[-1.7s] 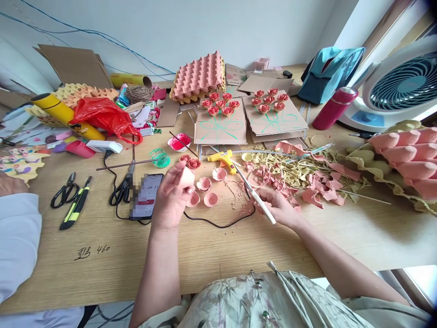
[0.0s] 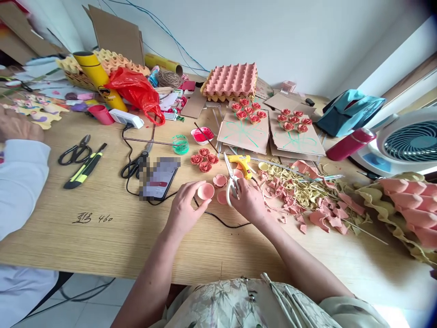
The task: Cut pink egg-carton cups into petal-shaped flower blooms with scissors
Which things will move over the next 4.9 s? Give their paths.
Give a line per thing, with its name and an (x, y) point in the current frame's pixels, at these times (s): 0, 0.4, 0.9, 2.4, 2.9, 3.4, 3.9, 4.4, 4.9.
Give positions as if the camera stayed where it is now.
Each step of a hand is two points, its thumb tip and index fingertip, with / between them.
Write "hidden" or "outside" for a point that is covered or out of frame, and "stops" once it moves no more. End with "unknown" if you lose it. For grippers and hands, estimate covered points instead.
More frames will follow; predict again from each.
white-handled scissors: (231, 181) (248, 178) (240, 187) (249, 189) (246, 188) (237, 181) (216, 180) (223, 176) (263, 199)
pink egg-carton cup: (206, 191) (215, 196) (205, 192) (205, 192) (205, 192) (206, 191) (181, 185) (182, 186) (227, 189)
pink egg-carton cup: (222, 197) (222, 197) (232, 205) (235, 209) (235, 208) (210, 194) stops
left hand: (207, 196)/(207, 183) (216, 203)/(216, 187) (237, 215)/(233, 198) (234, 218)/(237, 201) (237, 219)/(237, 200) (208, 197)/(206, 183) (189, 186)/(179, 174) (192, 187)/(181, 174) (237, 196)/(231, 179)
right hand: (231, 192)/(236, 191) (240, 192)/(246, 189) (243, 199)/(246, 200) (242, 203)/(247, 198) (242, 203)/(246, 201) (235, 193)/(241, 192) (217, 189)/(222, 187) (222, 187)/(227, 186) (261, 208)/(268, 213)

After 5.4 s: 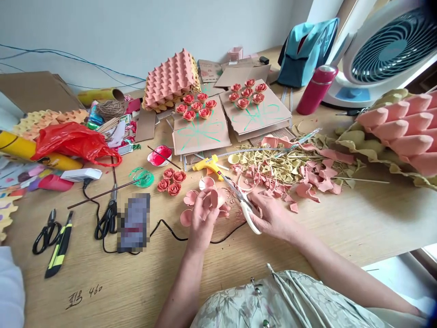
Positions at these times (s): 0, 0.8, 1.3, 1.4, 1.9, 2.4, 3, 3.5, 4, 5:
white-handled scissors: (244, 202) (250, 205) (250, 192) (252, 192) (254, 193) (255, 190) (256, 190) (256, 189) (251, 192) (244, 211)
pink egg-carton cup: (210, 200) (213, 205) (225, 208) (231, 213) (234, 215) (236, 207) (235, 205) (231, 206) (231, 210) (214, 203)
left hand: (219, 206)/(213, 188) (198, 202)/(219, 193) (218, 206)/(228, 209) (226, 210)/(232, 217) (226, 212)/(233, 213) (226, 214)/(227, 211) (227, 210)/(231, 209) (228, 211)/(227, 204) (231, 211)/(229, 204) (209, 204)/(214, 198)
right hand: (245, 210)/(254, 213) (251, 202)/(244, 218) (240, 216)/(246, 205) (241, 217)/(245, 204) (241, 219)/(242, 200) (243, 207)/(244, 198) (242, 210)/(244, 198) (242, 211)/(245, 198) (241, 219)/(244, 200) (237, 219)/(245, 217)

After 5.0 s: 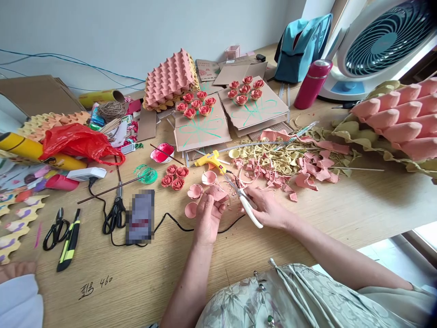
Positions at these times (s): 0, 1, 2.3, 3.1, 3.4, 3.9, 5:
left hand: (212, 194)/(217, 190) (213, 197)/(214, 189) (219, 200)/(206, 183) (229, 206)/(211, 193) (228, 207)/(210, 192) (221, 206)/(205, 189) (221, 210)/(215, 191)
right hand: (239, 208)/(246, 207) (241, 203)/(244, 211) (237, 212)/(245, 211) (238, 215)/(245, 210) (240, 214)/(250, 212) stops

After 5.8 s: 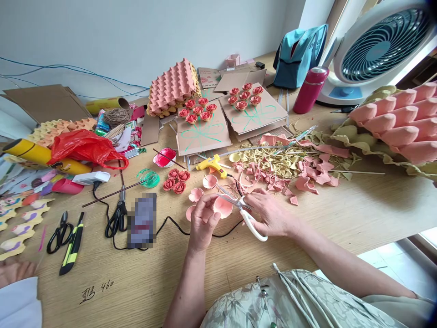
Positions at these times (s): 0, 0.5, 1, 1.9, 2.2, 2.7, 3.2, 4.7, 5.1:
pink egg-carton cup: (223, 207) (218, 207) (218, 209) (211, 211) (215, 201) (220, 204) (216, 204) (215, 208) (215, 209)
left hand: (219, 213)/(217, 196) (211, 210)/(214, 196) (209, 208)/(214, 200) (199, 200)/(212, 200) (219, 213)/(213, 192) (224, 214)/(219, 197) (217, 214)/(214, 195) (205, 207)/(211, 198) (206, 206)/(212, 202)
right hand: (242, 216)/(249, 216) (242, 218)/(252, 220) (242, 218)/(250, 218) (242, 224)/(252, 224) (242, 215)/(253, 217) (242, 215)/(251, 215) (242, 216)/(253, 219) stops

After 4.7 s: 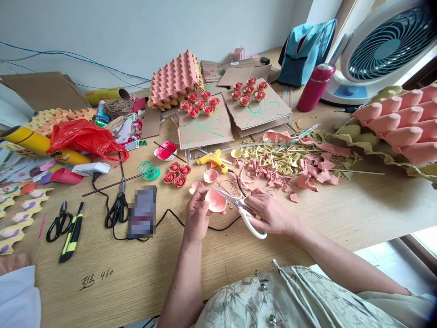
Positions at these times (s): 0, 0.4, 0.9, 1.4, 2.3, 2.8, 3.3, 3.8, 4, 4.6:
white-handled scissors: (244, 209) (242, 207) (242, 209) (243, 207) (242, 212) (245, 207) (248, 207) (248, 211) (244, 217) (249, 190)
pink egg-carton cup: (216, 201) (216, 202) (215, 203) (214, 199) (213, 205) (211, 200) (206, 194) (206, 195) (206, 194) (217, 192)
left hand: (206, 200)/(212, 192) (207, 199)/(213, 195) (205, 197)/(212, 195) (206, 202)/(213, 190) (203, 200)/(215, 195) (200, 197)/(214, 189) (199, 198)/(207, 183) (202, 194)/(212, 187) (202, 194)/(214, 190) (224, 198)/(215, 182)
right hand: (242, 214)/(252, 217) (241, 214)/(250, 216) (241, 215)/(250, 218) (242, 212)/(252, 214) (242, 216)/(251, 219) (245, 210)/(257, 215) (246, 211)/(257, 216) (243, 218)/(247, 220) (239, 224)/(244, 228) (241, 203)/(245, 201)

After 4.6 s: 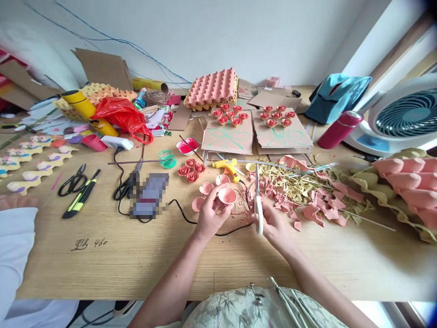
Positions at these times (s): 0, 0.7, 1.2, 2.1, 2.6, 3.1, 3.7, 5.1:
white-handled scissors: (258, 202) (258, 190) (248, 200) (237, 211) (235, 213) (238, 213) (241, 213) (244, 209)
pink egg-carton cup: (227, 196) (236, 198) (226, 193) (220, 196) (218, 199) (221, 199) stops
left hand: (233, 203)/(228, 186) (239, 208)/(234, 189) (224, 199)/(225, 186) (230, 204)/(215, 189) (234, 204)/(211, 195) (232, 209)/(215, 192) (231, 207)/(217, 189) (229, 207)/(217, 186)
right hand: (248, 213)/(251, 212) (241, 199)/(249, 194) (240, 208)/(247, 210) (233, 221)/(241, 217) (231, 224)/(237, 218) (233, 226)/(240, 217) (235, 224)/(244, 220) (242, 215)/(249, 219)

